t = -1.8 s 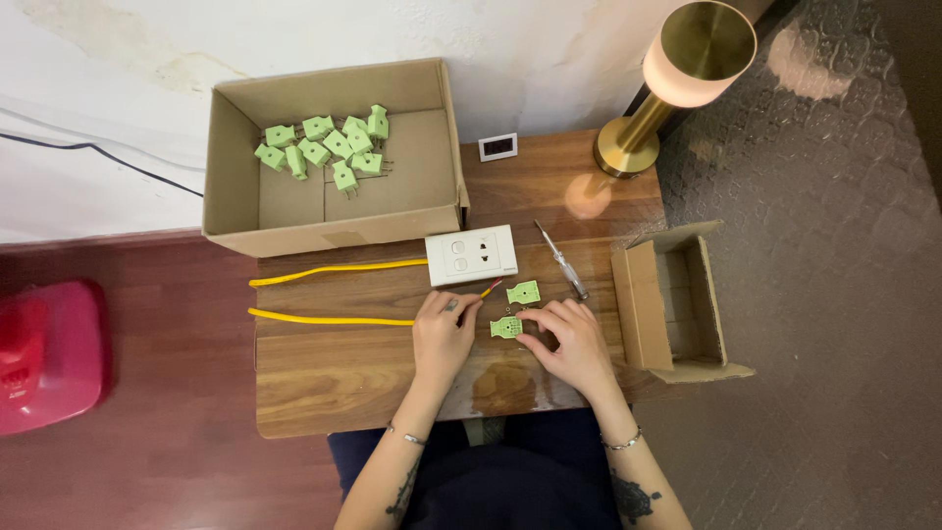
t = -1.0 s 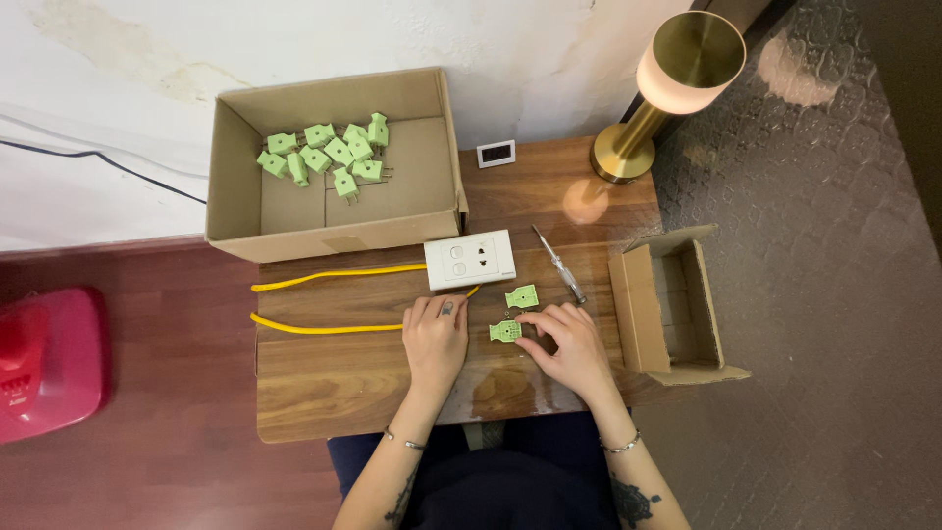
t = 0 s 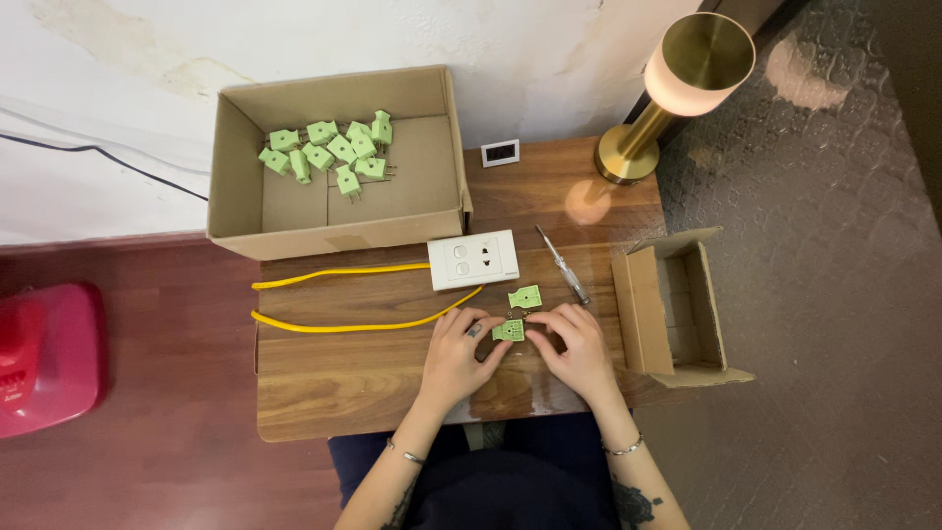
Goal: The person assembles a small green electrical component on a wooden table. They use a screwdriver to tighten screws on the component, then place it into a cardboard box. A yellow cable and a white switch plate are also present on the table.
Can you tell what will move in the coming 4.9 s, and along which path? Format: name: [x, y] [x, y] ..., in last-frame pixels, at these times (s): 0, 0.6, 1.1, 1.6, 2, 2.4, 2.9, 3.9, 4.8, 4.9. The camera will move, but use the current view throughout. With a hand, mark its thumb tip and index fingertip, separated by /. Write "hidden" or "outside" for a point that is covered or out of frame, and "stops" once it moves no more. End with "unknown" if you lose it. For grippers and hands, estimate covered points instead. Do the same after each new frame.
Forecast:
right hand: [527, 331]/[526, 321] [536, 324]/[535, 321] [533, 329]/[532, 327] [530, 335]/[528, 334] [529, 336]/[528, 334] [532, 325]/[530, 324] [542, 317]/[539, 317] [530, 325]/[527, 325] [545, 309]/[532, 288] [541, 310]/[533, 292]

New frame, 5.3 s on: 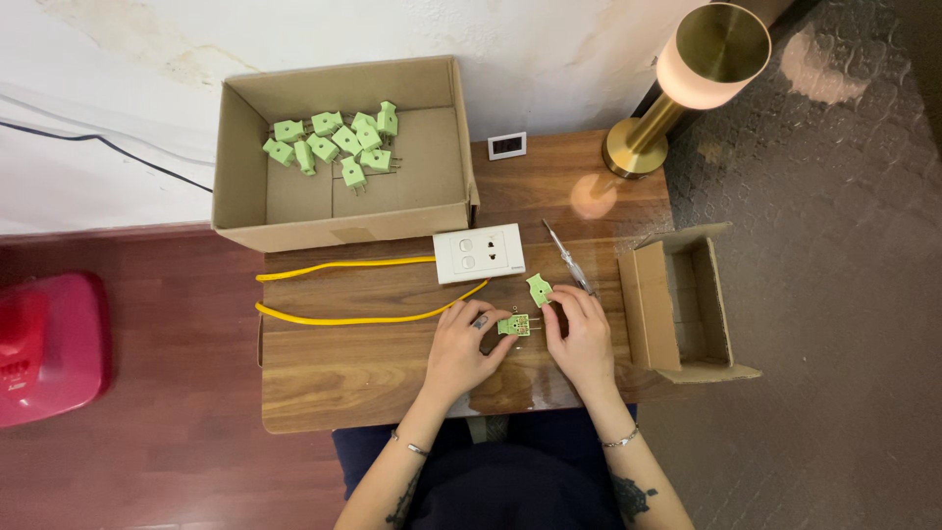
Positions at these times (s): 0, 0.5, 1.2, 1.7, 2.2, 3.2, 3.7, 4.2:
green plug cover: [539, 290] [541, 290] [542, 292] [539, 294] [516, 322] stops
right hand: [545, 306]/[547, 299] [545, 304]/[551, 286] [552, 301]/[550, 278] [541, 306]/[544, 282] [519, 335]/[520, 308] [519, 340]/[517, 320] [525, 335]/[528, 328] [524, 336]/[528, 330]

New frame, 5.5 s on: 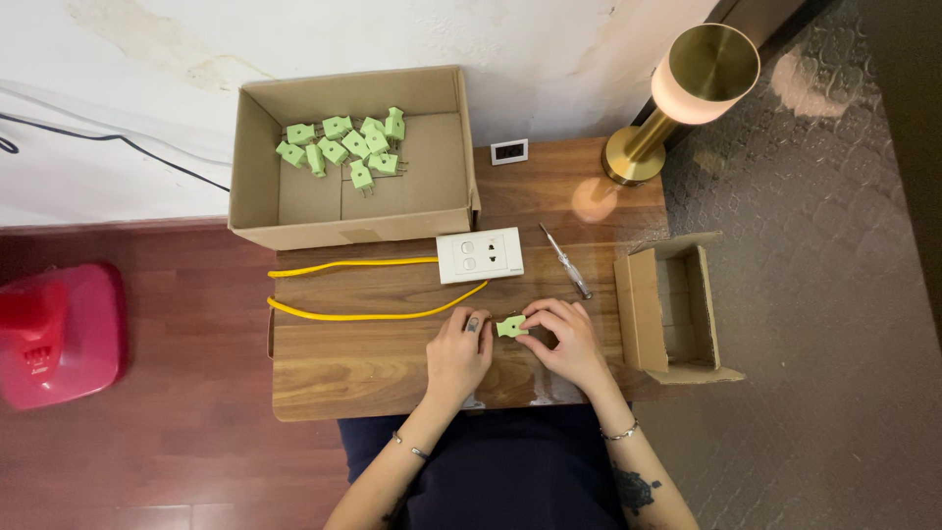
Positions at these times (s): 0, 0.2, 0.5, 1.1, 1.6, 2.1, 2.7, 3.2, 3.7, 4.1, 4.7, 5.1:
green plug body: [511, 327] [511, 327] [512, 327] [516, 327] [519, 327] [519, 327] [519, 327] [518, 327] [513, 332] [502, 309] stops
green plug cover: [511, 325] [511, 325] [512, 325] [516, 324] [519, 325] [519, 326] [519, 326] [518, 326] [513, 331] [502, 307] stops
left hand: [485, 328]/[486, 317] [488, 321]/[487, 316] [488, 322]/[486, 321] [502, 335]/[501, 330] [510, 334]/[508, 330] [511, 335]/[508, 328] [511, 339]/[515, 326] [503, 342]/[511, 330] [503, 343]/[509, 328] [497, 321]/[496, 308] stops
right hand: [519, 336]/[524, 330] [519, 336]/[524, 330] [517, 336]/[524, 330] [520, 336]/[523, 325] [517, 336]/[520, 320] [519, 337]/[520, 319] [518, 336]/[520, 317] [518, 338]/[516, 317] [522, 332]/[521, 311] [525, 321]/[521, 310] [517, 315]/[515, 310] [522, 311]/[521, 311]

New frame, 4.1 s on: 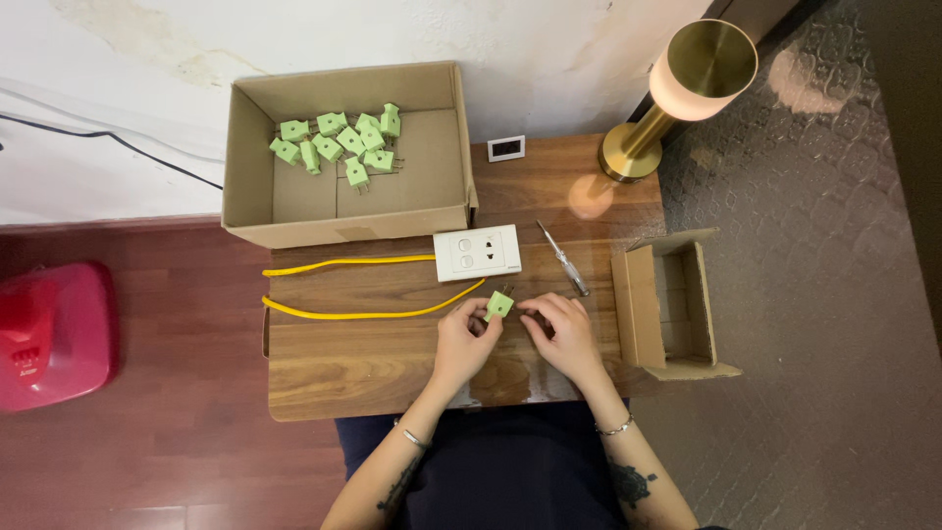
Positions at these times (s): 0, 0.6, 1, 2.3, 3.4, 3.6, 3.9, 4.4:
clear-handled screwdriver: [564, 261] [564, 261] [564, 261] [564, 261] [561, 322] [546, 329] stops
right hand: [522, 318]/[518, 307] [515, 312]/[513, 308] [519, 308]/[519, 308] [525, 302]/[525, 302] [561, 335]/[566, 326] [551, 342]/[553, 331] [550, 337]/[549, 327] [547, 336]/[547, 327]

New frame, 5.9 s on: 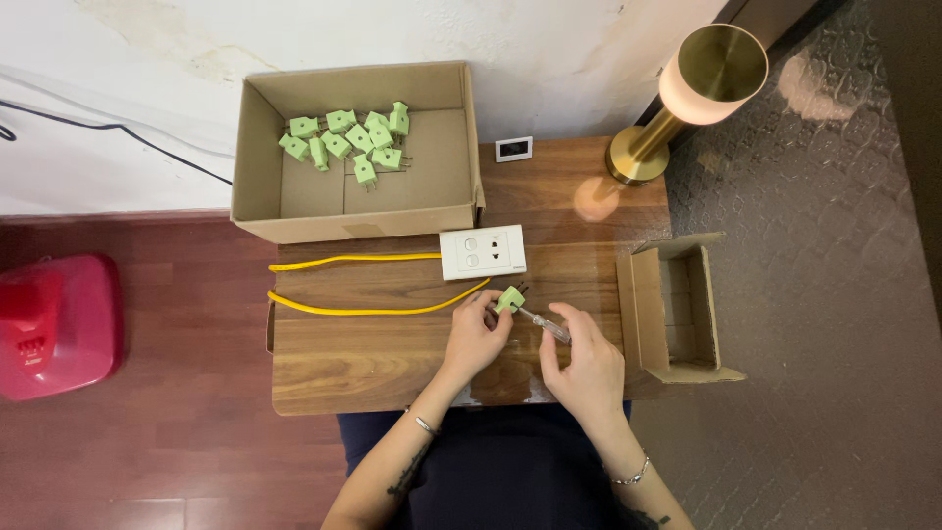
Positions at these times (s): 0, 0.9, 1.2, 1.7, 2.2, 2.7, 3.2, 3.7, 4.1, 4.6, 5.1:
right hand: [544, 333]/[547, 308] [546, 334]/[547, 313] [546, 336]/[550, 325] [546, 336]/[556, 326] [553, 327]/[552, 316] [548, 333]/[550, 317] [546, 329]/[547, 316] [548, 331]/[550, 312] [546, 333]/[553, 316] [549, 331]/[551, 327] [549, 337]/[551, 331]

